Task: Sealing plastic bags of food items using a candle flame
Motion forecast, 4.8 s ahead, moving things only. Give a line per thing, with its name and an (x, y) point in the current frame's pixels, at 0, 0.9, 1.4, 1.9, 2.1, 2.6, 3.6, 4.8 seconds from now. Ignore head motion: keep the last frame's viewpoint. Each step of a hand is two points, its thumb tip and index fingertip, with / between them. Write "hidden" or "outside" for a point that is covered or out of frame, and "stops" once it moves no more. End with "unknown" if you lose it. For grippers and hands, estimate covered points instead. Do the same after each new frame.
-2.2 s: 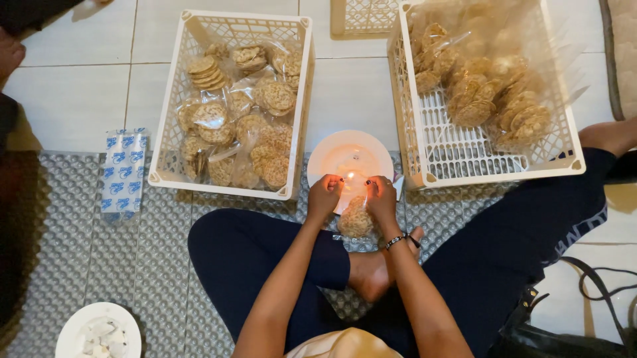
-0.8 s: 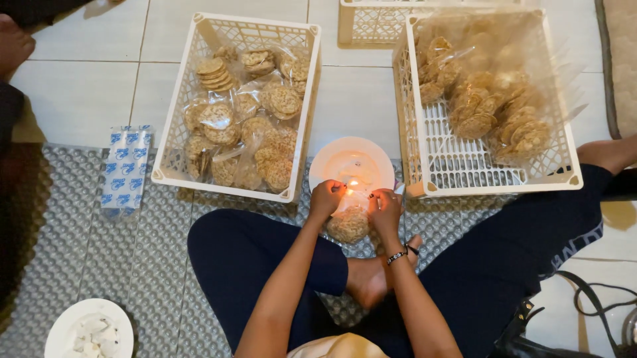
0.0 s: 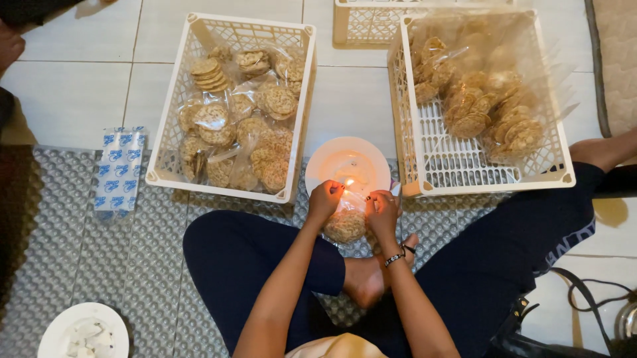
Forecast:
clear plastic bag of round crackers: (345, 221) (344, 221) (343, 220) (343, 225) (342, 226) (354, 252) outside outside
left hand: (343, 188)/(340, 188) (341, 185)/(338, 187) (336, 183)/(335, 185) (325, 196)/(328, 198) (321, 208)/(321, 195) (328, 255)/(321, 226) (363, 352)/(359, 341) outside/(365, 355)
right hand: (368, 200)/(368, 202) (367, 197)/(366, 201) (363, 196)/(363, 198) (365, 208)/(363, 210) (363, 214)/(362, 214) (372, 251)/(365, 254) outside outside

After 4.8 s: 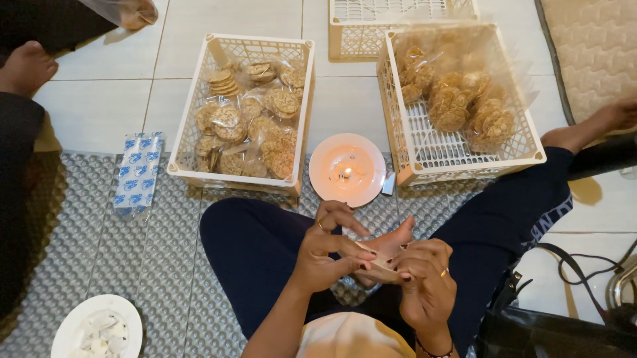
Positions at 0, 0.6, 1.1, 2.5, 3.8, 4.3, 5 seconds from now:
clear plastic bag of round crackers: (378, 267) (370, 263) (375, 266) (354, 210) (350, 209) (354, 222) (350, 233)
left hand: (369, 263)/(371, 257) (358, 264)/(359, 243) (364, 253)/(366, 249) (337, 182)/(339, 185) (337, 189)/(338, 189) (345, 216)/(346, 211) (349, 226)/(345, 216)
right hand: (407, 273)/(396, 273) (406, 270)/(395, 271) (404, 261)/(395, 266) (362, 176)/(361, 179) (363, 180)/(361, 182) (366, 209)/(362, 209) (360, 231)/(356, 225)

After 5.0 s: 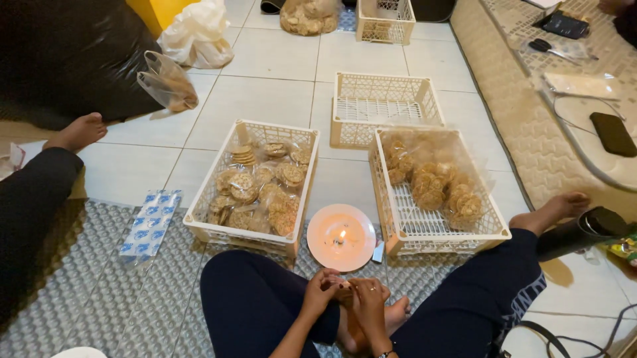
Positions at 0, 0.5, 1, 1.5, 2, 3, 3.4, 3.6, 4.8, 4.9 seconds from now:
left hand: (341, 284)/(338, 274) (328, 273)/(329, 275) (329, 276)/(324, 275) (335, 281)/(332, 269) (336, 282)/(337, 278) stops

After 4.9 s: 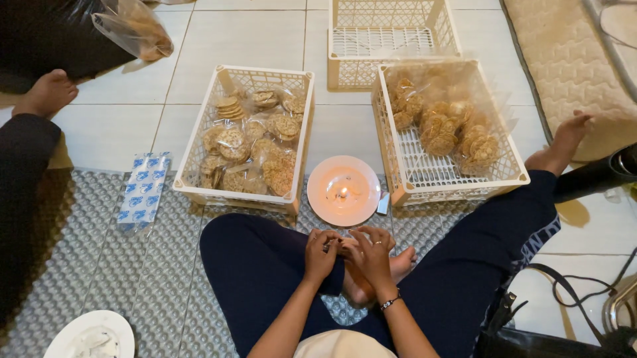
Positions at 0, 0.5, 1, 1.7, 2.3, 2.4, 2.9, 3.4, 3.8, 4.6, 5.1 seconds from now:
clear plastic bag of round crackers: (347, 248) (349, 250) (356, 252) (357, 258) (359, 259) (359, 257) (357, 258) (362, 255) (359, 247) (367, 240) (357, 237)
left hand: (339, 240)/(339, 238) (339, 241)/(341, 241) (348, 247)/(350, 235) (354, 250)/(352, 249) (358, 256)/(354, 248) (356, 253)/(354, 248) (354, 251)/(350, 250) (166, 234)/(116, 252) (345, 235)/(350, 228) (365, 237)/(368, 235) (350, 230)/(350, 230)
right hand: (345, 244)/(351, 234) (356, 241)/(366, 244) (359, 240)/(377, 252) (354, 248)/(373, 255) (355, 244)/(373, 254) (358, 243)/(375, 254) (354, 248)/(371, 255) (368, 242)/(380, 249) (365, 229)/(381, 243) (371, 223)/(389, 238) (368, 227)/(364, 232)

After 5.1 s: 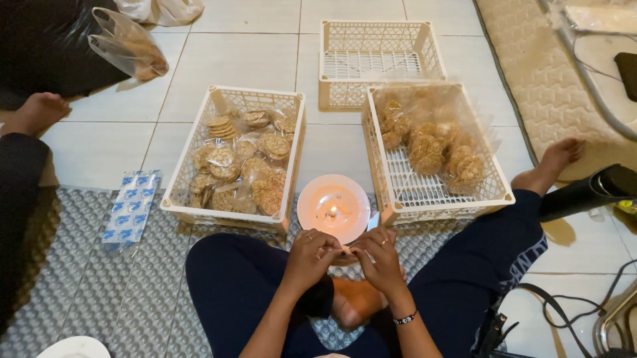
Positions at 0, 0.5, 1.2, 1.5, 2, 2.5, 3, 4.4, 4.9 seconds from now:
clear plastic bag of round crackers: (344, 257) (345, 258) (342, 256) (343, 256) (353, 245) (360, 242) (349, 250) (337, 247) (334, 246)
left hand: (338, 250)/(337, 250) (334, 250)/(332, 250) (328, 250)/(319, 249) (330, 250)/(315, 251) (338, 232)/(336, 233) (341, 217)/(346, 214) (336, 221)/(335, 211) (316, 230)/(318, 229) (312, 233)/(315, 230)
right hand: (354, 246)/(351, 252) (355, 248)/(358, 253) (356, 244)/(358, 248) (357, 244)/(359, 247) (376, 230)/(375, 235) (389, 214)/(383, 229) (364, 220)/(363, 219) (349, 218)/(347, 216) (344, 215)/(343, 216)

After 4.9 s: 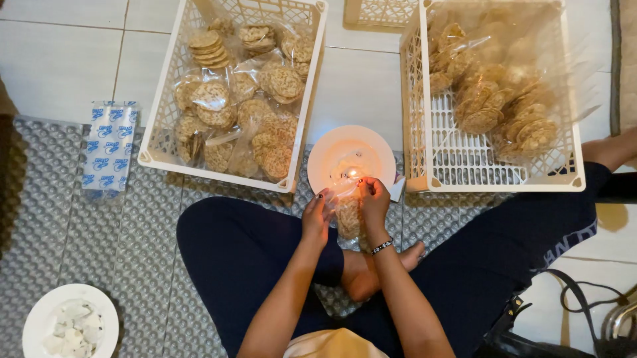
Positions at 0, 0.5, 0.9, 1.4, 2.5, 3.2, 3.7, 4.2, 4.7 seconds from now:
clear plastic bag of round crackers: (346, 213) (345, 214) (346, 216) (352, 227) (348, 253) (330, 244) (227, 151) (197, 145) (197, 145)
left hand: (322, 195)/(325, 189) (320, 198)/(323, 192) (322, 197)/(325, 191) (333, 210)/(337, 203) (315, 241)/(325, 233) (297, 226)/(300, 218) (187, 174)/(183, 167) (258, 177)/(250, 160) (258, 176)/(250, 160)
right hand: (361, 180)/(361, 181) (357, 180)/(357, 180) (363, 184)/(361, 184) (371, 210)/(375, 205) (395, 249)/(397, 236) (369, 231)/(372, 230) (392, 233)/(389, 226) (432, 249)/(425, 241) (442, 237)/(440, 225)

